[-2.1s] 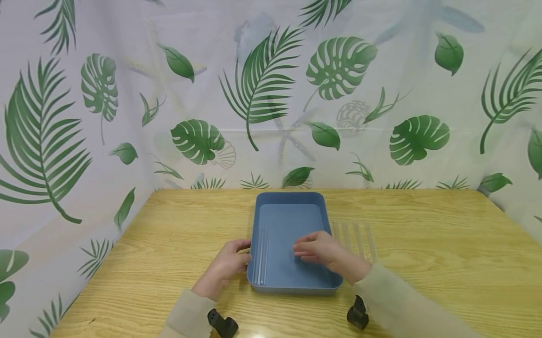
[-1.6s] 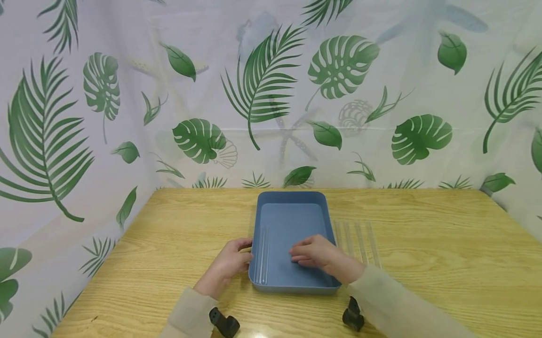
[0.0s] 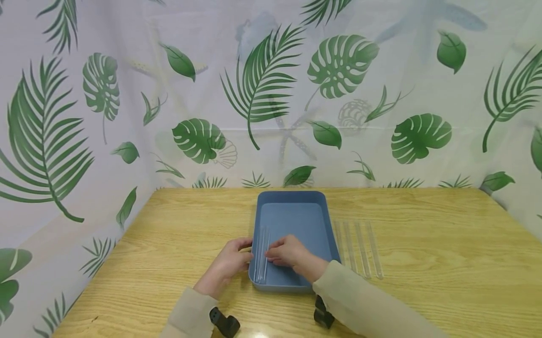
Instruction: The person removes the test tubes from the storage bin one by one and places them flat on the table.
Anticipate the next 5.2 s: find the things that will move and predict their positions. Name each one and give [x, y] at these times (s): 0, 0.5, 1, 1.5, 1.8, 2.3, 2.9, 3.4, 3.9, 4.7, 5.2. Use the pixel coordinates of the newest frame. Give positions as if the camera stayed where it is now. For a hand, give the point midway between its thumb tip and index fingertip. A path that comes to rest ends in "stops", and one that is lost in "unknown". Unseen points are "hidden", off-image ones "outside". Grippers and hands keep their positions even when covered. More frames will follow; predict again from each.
clear test tube: [265, 254] [265, 254] [264, 253] [265, 251] [269, 249] [286, 243] [328, 236] [364, 240] [384, 245] stops
right hand: [276, 245] [274, 246] [272, 246] [273, 245] [277, 243] [294, 235] [331, 230] [365, 231] [384, 235] [387, 242] [386, 243]

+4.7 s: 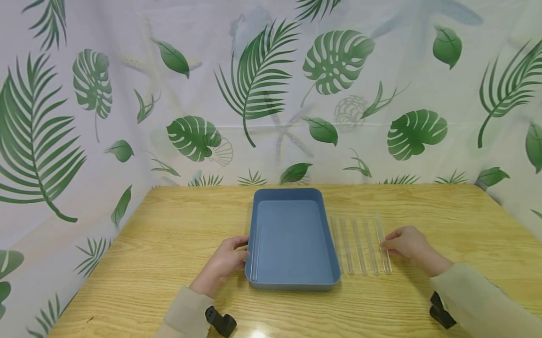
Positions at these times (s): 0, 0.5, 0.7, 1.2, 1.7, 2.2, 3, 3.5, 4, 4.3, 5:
right hand: [383, 239] [382, 240] [382, 240] [383, 239] [383, 240] [385, 237] [364, 219] [342, 221] [309, 225] [294, 228] [280, 238]

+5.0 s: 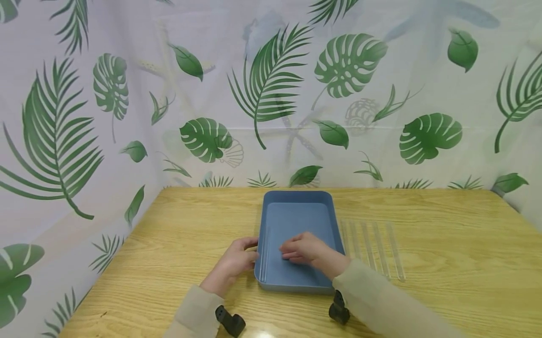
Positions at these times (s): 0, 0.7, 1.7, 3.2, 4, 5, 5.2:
clear test tube: [265, 254] [265, 254] [265, 251] [315, 238] [379, 243] [413, 248] [413, 249]
right hand: [290, 240] [276, 242] [273, 245] [318, 228] [377, 230] [411, 242] [410, 244]

